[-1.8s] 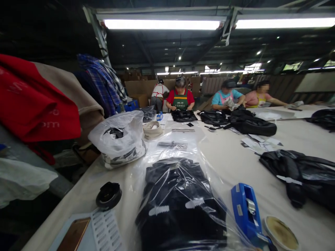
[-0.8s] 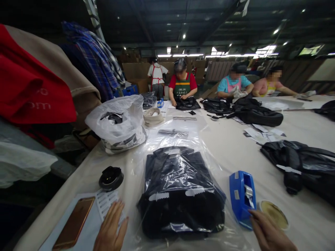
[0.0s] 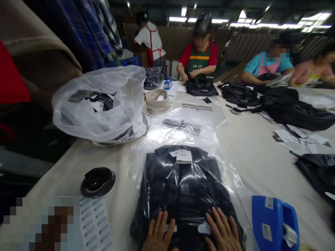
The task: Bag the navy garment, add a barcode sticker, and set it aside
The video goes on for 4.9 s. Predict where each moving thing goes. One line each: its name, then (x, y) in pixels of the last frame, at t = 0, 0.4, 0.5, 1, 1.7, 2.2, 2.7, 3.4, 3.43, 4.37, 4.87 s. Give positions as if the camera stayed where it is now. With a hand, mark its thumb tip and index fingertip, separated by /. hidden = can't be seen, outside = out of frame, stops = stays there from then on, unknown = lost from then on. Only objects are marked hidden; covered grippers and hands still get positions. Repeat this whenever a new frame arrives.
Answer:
dark navy backpack in clear plastic bag: (186, 206) (187, 206) (188, 210) (189, 217) (187, 208) (191, 212) (187, 212) (195, 220) (195, 219) (192, 209) (195, 220)
left hand: (173, 239)/(175, 220) (176, 242)/(175, 218) (177, 241)/(176, 218) (149, 217)/(148, 210) (151, 208)/(145, 202) outside/(193, 232) outside/(192, 240) (186, 247)/(200, 230) (186, 245)/(198, 226) (186, 247)/(199, 233) outside/(198, 246)
right hand: (209, 233)/(207, 214) (208, 231)/(207, 213) (207, 231)/(206, 213) (229, 223)/(232, 209) (221, 214)/(223, 207) (222, 215)/(224, 206) outside outside outside unknown

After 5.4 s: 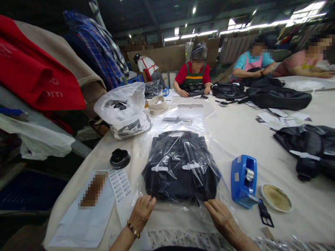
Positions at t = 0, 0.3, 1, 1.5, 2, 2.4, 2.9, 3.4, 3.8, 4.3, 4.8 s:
left hand: (149, 205)/(155, 199) (147, 204)/(150, 205) (147, 185)/(141, 187) (143, 195)/(138, 199) (135, 193)/(132, 199) (133, 202)/(128, 203) (173, 215)/(177, 207) (162, 225)/(169, 220) (178, 201)/(187, 196) (191, 216)/(197, 210) (193, 218)/(195, 214)
right hand: (212, 209)/(204, 206) (213, 209)/(206, 208) (219, 189)/(226, 186) (225, 198)/(227, 203) (230, 199)/(230, 207) (229, 204)/(231, 210) (230, 205)/(231, 209) (231, 207)/(234, 201) (204, 229)/(197, 220) (215, 225)/(206, 219) (213, 219)/(213, 219)

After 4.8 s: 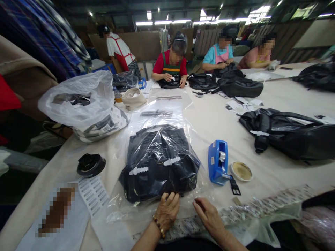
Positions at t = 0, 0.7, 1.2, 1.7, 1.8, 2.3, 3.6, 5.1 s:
left hand: (177, 207)/(179, 202) (177, 206)/(179, 204) (173, 201)/(174, 203) (172, 192)/(171, 197) (171, 191)/(171, 196) (174, 194)/(184, 190) (167, 194)/(183, 190) (176, 194)/(181, 191)
right hand: (194, 204)/(195, 203) (202, 195)/(203, 192) (198, 199)/(193, 198) (194, 188)/(196, 193) (194, 188)/(196, 192) (196, 185)/(199, 189) (225, 186)/(222, 189) (189, 186)/(190, 188)

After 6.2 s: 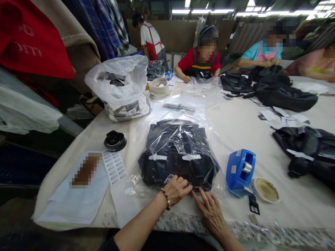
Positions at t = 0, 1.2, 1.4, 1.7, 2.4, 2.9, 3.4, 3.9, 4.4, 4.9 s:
left hand: (186, 190)/(191, 188) (151, 186)/(150, 191) (152, 184)/(150, 190) stops
right hand: (205, 205)/(193, 192) (202, 205)/(191, 190) (202, 206)/(192, 191) (204, 207)/(195, 194) (246, 179)/(245, 184) (243, 197)/(241, 200) (207, 206)/(208, 208) (159, 190)/(156, 195) (156, 185)/(156, 189) (156, 183)/(157, 186)

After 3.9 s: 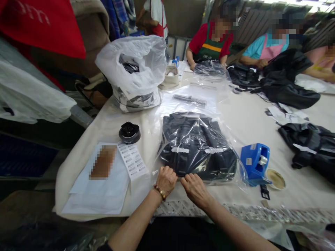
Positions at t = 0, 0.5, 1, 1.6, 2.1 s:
right hand: (186, 182)/(184, 186) (181, 177)/(181, 181) (181, 176)/(181, 178) (181, 175)/(185, 168) (204, 184)/(203, 188)

